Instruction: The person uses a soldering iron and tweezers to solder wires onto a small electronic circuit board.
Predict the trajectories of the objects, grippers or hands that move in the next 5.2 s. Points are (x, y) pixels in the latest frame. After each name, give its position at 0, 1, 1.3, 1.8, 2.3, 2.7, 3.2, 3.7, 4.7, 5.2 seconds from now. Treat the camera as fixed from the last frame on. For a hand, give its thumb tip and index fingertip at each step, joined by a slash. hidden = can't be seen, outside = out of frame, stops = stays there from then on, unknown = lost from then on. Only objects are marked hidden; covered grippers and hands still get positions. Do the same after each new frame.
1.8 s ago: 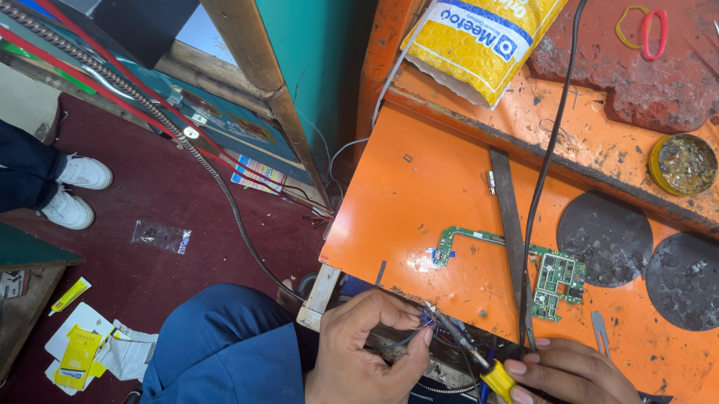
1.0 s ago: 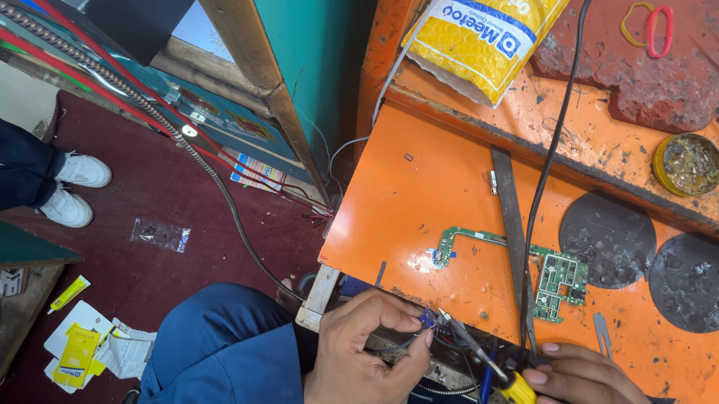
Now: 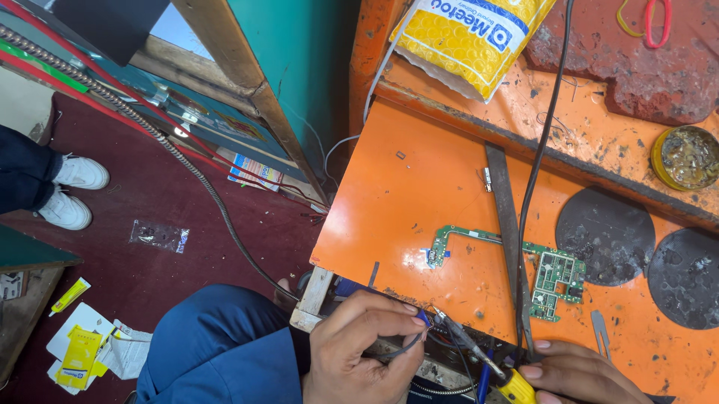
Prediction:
yellow-handled soldering iron: (495, 368) (488, 366) (487, 367) (487, 365) (483, 365) (480, 366) (481, 365) (490, 363) (499, 373) (493, 372)
left hand: (417, 331)/(414, 324) (416, 333)/(413, 328) (417, 333)/(414, 330) (418, 332)/(413, 330) (417, 333)/(413, 330) (417, 332)/(411, 331) (417, 333)/(411, 332) (415, 336)/(411, 332) (420, 336)/(407, 335) (423, 338)/(400, 335)
right hand: (541, 384)/(536, 374) (525, 390)/(529, 374) (531, 390)/(531, 377) (528, 391)/(522, 385) (524, 390)/(519, 384) (522, 398)/(518, 390) (518, 392)/(517, 387) (530, 398)/(519, 389) (545, 390)/(540, 375) (536, 389)/(533, 376)

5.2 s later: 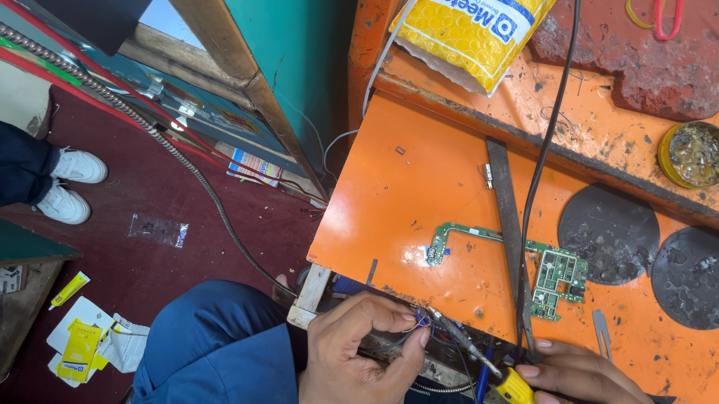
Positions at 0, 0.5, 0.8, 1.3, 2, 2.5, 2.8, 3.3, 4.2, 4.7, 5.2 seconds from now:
yellow-handled soldering iron: (493, 368) (488, 366) (485, 365) (471, 353) (497, 357) (489, 365) (489, 366) (492, 366) (497, 366) stops
right hand: (536, 385)/(533, 373) (532, 384)/(528, 372) (525, 389)/(522, 384) (519, 367)/(517, 356) (548, 379)/(537, 358) (532, 382)/(532, 361) (532, 380)/(529, 361) (538, 379)/(528, 361) (539, 383)/(533, 362) stops

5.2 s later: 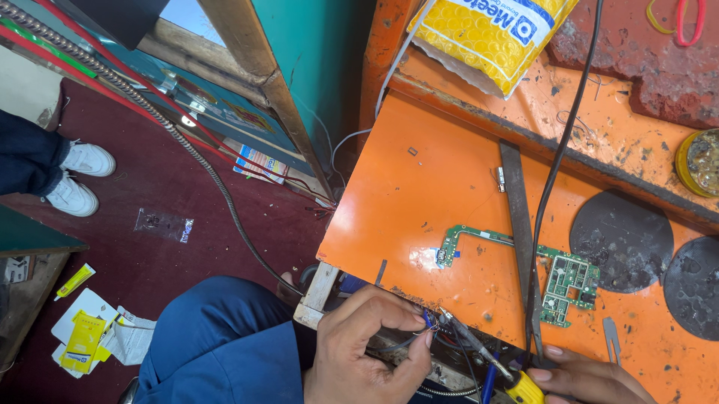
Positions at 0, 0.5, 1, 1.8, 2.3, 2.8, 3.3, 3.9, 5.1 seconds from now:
yellow-handled soldering iron: (503, 370) (567, 376) (531, 356) (523, 352) (529, 351) (517, 349) (519, 348) (516, 337) (508, 361)
small blue circuit board with wires: (428, 320) (437, 331) (458, 367) (461, 379) (463, 382) (462, 383) (461, 384) (463, 377) (433, 319)
left hand: (425, 338)/(409, 328) (430, 346)/(421, 339) (447, 379)/(441, 367) (451, 393)/(435, 380) (450, 393)/(434, 380) (449, 393)/(437, 380) (448, 391)/(435, 380) (455, 399)/(449, 367) (439, 336)/(412, 333)
right hand: (547, 389)/(541, 371) (578, 395)/(580, 376) (471, 382)/(504, 390) (471, 378)/(507, 392) (473, 384)/(515, 393) (467, 382)/(511, 394) (468, 382)/(521, 393) (465, 364)/(507, 383) (557, 388)/(543, 384)

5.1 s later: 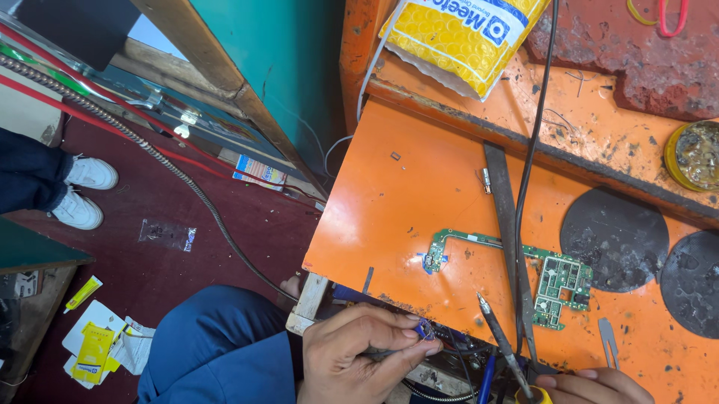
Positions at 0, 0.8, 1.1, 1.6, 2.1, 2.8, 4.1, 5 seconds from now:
yellow-handled soldering iron: (515, 366) (501, 372) (485, 374) (480, 374) (475, 375) (527, 368) (516, 375) (507, 367)
small blue circuit board with wires: (425, 330) (421, 327) (421, 327) (420, 326) (420, 327) (463, 386) (460, 394) (459, 403)
left hand: (431, 347)/(403, 345) (425, 342)/(418, 333) (424, 342)/(417, 331) (424, 340)/(413, 331) (422, 340)/(412, 334) outside/(439, 382) outside/(438, 389) outside/(437, 394)
right hand: (566, 393)/(551, 390) (556, 387)/(543, 393) (551, 386)/(526, 389) (541, 388)/(524, 389) (535, 398)/(519, 394) (475, 380)/(488, 371) (471, 383)/(488, 388) (470, 387)/(477, 384)

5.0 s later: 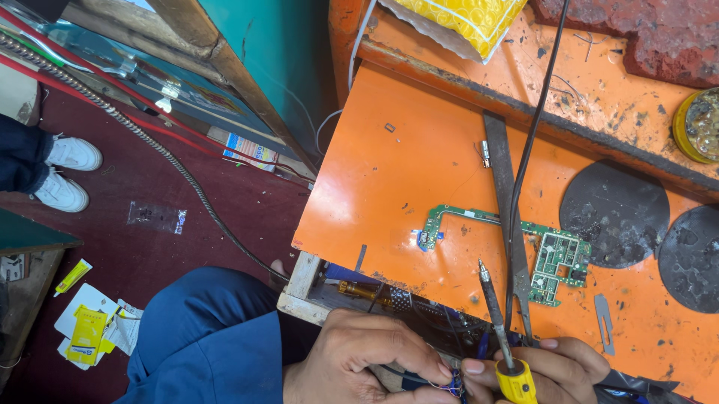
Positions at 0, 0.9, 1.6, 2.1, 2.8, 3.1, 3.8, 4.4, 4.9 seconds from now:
yellow-handled soldering iron: (504, 346) (541, 327) (538, 342) (486, 350) (475, 356) (475, 354) (475, 352) (483, 353) (492, 354)
small blue circuit board with wires: (455, 383) (454, 368) (419, 310) stops
left hand: (442, 403)/(432, 375) (442, 388)/(437, 372) (421, 323)/(411, 321) (418, 325)/(407, 319) (418, 326)/(405, 322) stops
right hand: (466, 366)/(473, 363) (474, 358)/(529, 366) (540, 364)/(525, 356) (534, 381)/(520, 375) (518, 378)/(513, 374) (517, 377)/(509, 369) (521, 376)/(510, 368) (543, 374)/(525, 368) (560, 363)/(548, 363)

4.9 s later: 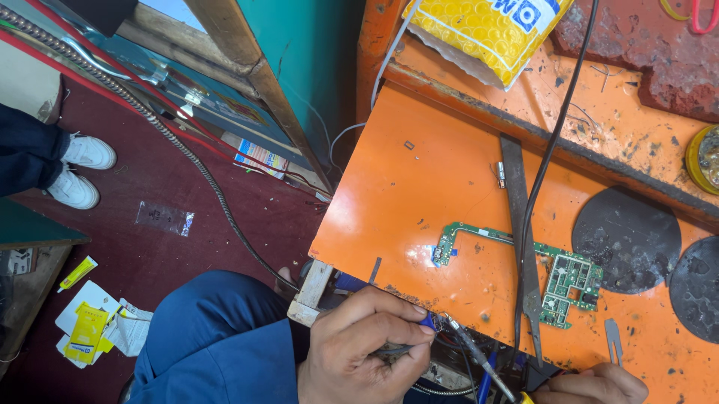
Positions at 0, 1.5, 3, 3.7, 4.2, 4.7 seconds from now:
right hand: (560, 384)/(548, 384) (555, 389)/(541, 394) (552, 388)/(540, 391) (561, 384)/(545, 384) (550, 391)/(536, 390) (548, 395)/(532, 395)

